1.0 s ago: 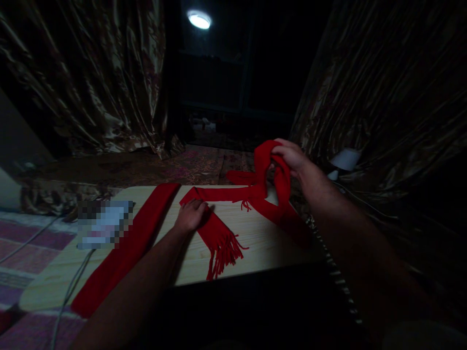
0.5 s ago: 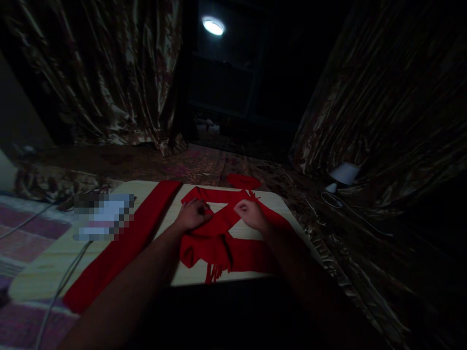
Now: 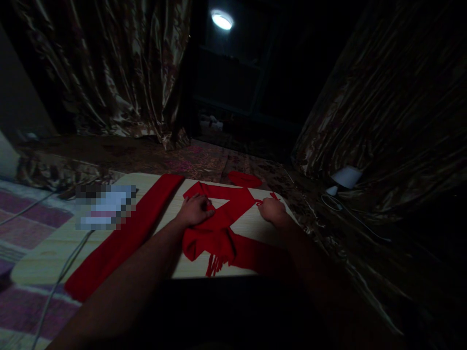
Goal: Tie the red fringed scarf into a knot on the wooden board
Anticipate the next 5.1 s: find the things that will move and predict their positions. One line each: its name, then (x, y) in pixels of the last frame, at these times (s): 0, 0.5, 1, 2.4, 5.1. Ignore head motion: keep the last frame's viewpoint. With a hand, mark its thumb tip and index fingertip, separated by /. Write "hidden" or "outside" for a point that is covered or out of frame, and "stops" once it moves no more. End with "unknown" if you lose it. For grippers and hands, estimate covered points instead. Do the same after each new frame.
left hand: (212, 212)/(209, 206) (209, 208)/(211, 206) (215, 214)/(213, 205) (212, 225)/(201, 223) unknown
right hand: (259, 208)/(262, 209) (229, 205)/(230, 204) (232, 215)/(236, 216) (222, 235)/(223, 234) (207, 196)/(210, 197)

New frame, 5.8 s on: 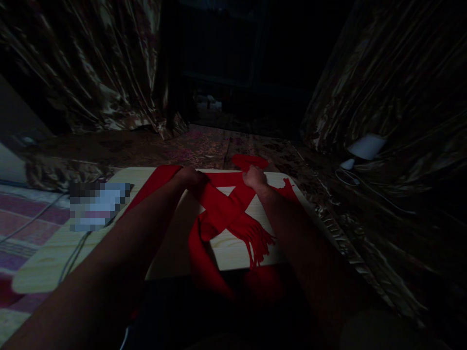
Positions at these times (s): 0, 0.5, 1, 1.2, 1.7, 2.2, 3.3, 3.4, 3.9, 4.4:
right hand: (244, 174)/(248, 172) (257, 170)/(255, 173) (256, 173)/(258, 175) (261, 171)/(262, 169) (254, 178)/(246, 174) unknown

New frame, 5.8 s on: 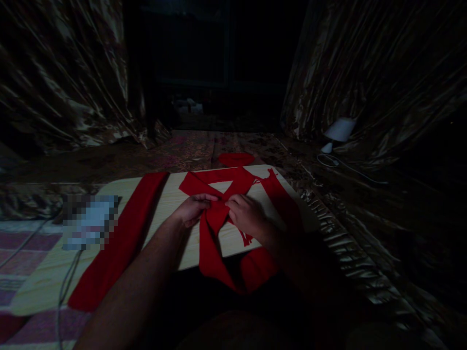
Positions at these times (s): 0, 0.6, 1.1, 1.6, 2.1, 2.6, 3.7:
left hand: (213, 208)/(217, 200) (212, 209)/(212, 207) (209, 215)/(215, 206) (220, 218)/(224, 206) (211, 211)/(221, 204) (208, 207)/(219, 201) (219, 200)/(220, 199)
right hand: (231, 211)/(225, 208) (228, 214)/(228, 203) (255, 194)/(261, 191) (229, 218)/(230, 213) (240, 210)/(235, 210) (241, 211)/(233, 211) (219, 230)/(223, 233)

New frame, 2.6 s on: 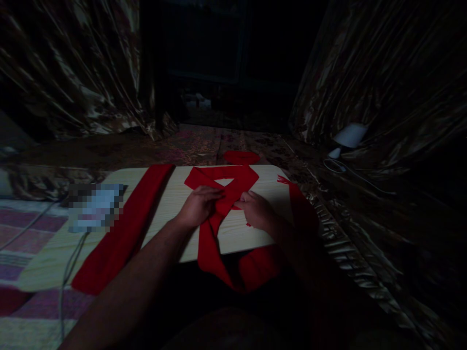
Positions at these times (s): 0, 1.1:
left hand: (212, 202)/(224, 197) (223, 196)/(224, 195)
right hand: (244, 209)/(236, 209) (222, 226)/(226, 229)

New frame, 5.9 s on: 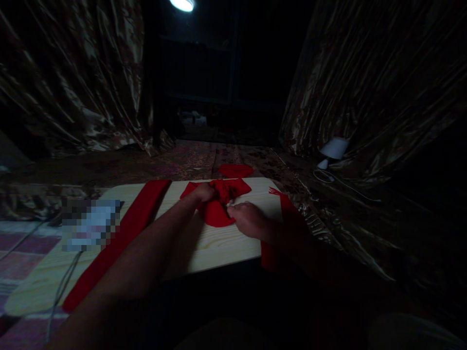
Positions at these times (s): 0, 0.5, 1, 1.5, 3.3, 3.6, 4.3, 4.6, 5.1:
red fringed scarf: (219, 202) (218, 194) (224, 201) (226, 203) (223, 213) (224, 214) (225, 214) (225, 214) (220, 217)
right hand: (240, 213)/(234, 211) (242, 194)/(240, 193) (238, 202)/(235, 201) (239, 209)/(237, 204) (235, 199)/(237, 197) unknown

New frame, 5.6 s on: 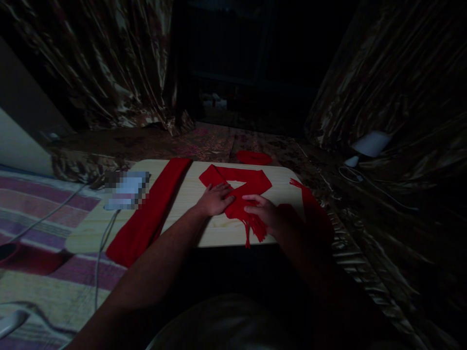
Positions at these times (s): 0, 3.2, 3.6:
left hand: (234, 197)/(234, 190) (234, 220)/(239, 216) (233, 219)/(236, 217)

